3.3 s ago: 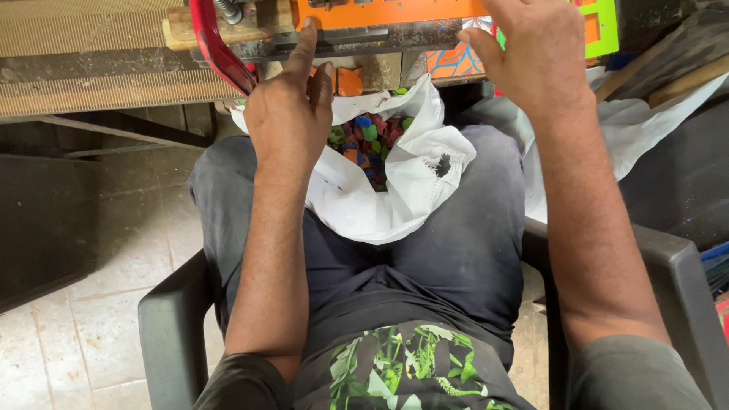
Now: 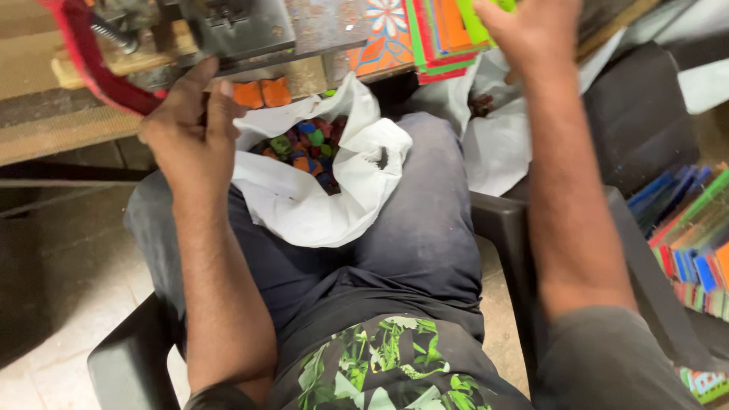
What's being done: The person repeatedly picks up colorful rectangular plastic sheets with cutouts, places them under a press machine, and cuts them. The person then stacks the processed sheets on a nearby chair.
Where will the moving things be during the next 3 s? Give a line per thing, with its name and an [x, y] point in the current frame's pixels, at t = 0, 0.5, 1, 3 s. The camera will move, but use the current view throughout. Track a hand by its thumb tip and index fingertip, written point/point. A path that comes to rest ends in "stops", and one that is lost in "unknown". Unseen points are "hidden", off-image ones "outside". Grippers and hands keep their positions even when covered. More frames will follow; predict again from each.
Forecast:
lime green plastic sheet with cutouts: hidden [362, 25] [346, 12] [305, 16]
left hand: [224, 83]/[210, 63] [289, 74]/[268, 26] [286, 69]/[265, 21] [243, 72]/[211, 30]

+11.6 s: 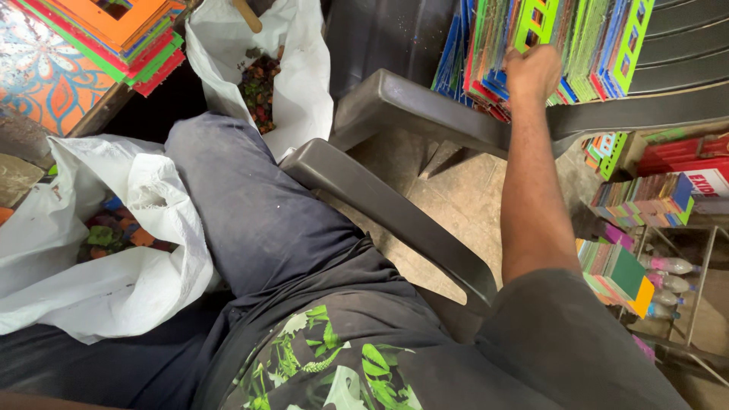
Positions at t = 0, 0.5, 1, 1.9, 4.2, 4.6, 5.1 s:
lime green plastic sheet with cutouts: [535, 23] [518, 19] hidden hidden hidden hidden hidden
orange plastic sheet with cutouts: [114, 14] [114, 14] [116, 3] outside outside outside [31, 79]
right hand: [508, 48]/[519, 63] [348, 10]/outside [115, 17]/outside [46, 23]/[64, 15] [39, 51]/[32, 25] [36, 50]/[29, 24] [171, 63]/[139, 30]

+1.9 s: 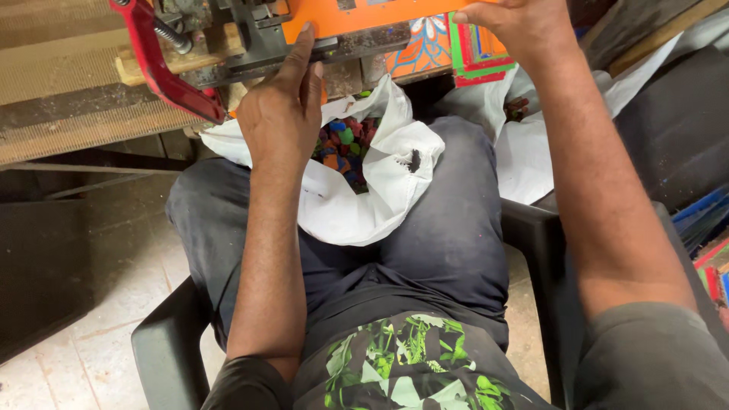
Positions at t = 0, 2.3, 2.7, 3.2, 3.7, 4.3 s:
orange plastic sheet with cutouts: [382, 11] [352, 20] [351, 19] [453, 56] outside outside
bunch of orange and green plastic scraps: [306, 92] [306, 92] [306, 92] [306, 92] [306, 92] [322, 109]
left hand: [318, 65]/[305, 25] [286, 68]/[262, 33] [287, 71]/[263, 36] [281, 85]/[275, 84] unknown
right hand: [462, 13]/[476, 14] [439, 26]/[448, 7] [439, 25]/[448, 5] [532, 99]/[544, 68] outside outside

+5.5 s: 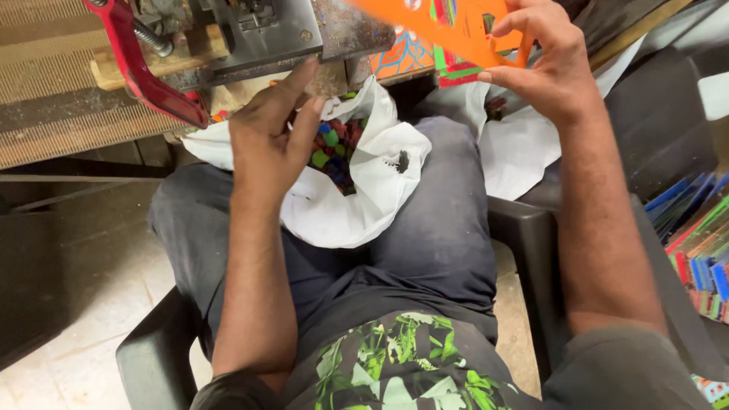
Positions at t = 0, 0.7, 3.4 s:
orange plastic sheet with cutouts: [450, 20] [357, 17] [331, 21]
left hand: [317, 101]/[306, 69] [293, 72]/[280, 33] [275, 72]/[255, 38]
right hand: [481, 76]/[498, 32] [424, 22]/[443, 12] unknown

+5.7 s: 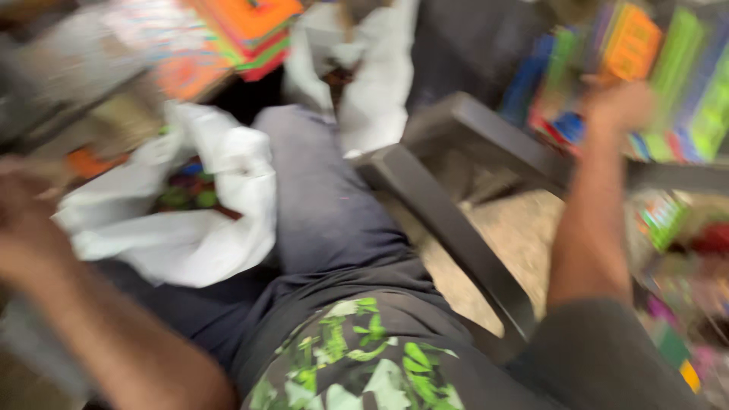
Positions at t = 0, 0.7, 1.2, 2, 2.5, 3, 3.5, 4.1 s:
orange plastic sheet with cutouts: [251, 14] outside [113, 35] [98, 30] [100, 34] [95, 34] [94, 36] [66, 48]
left hand: [11, 174]/outside [18, 155]/outside [81, 134]/[28, 103] [93, 125]/[36, 89] [98, 127]/[38, 88] [104, 127]/[41, 88] [105, 126]/[41, 89] [68, 144]/[4, 106]
right hand: [587, 66]/[613, 88] [243, 6]/outside [245, 54]/[226, 10] [217, 6]/[230, 3] [223, 2]/[238, 2] outside [215, 2]/outside [183, 15]/outside

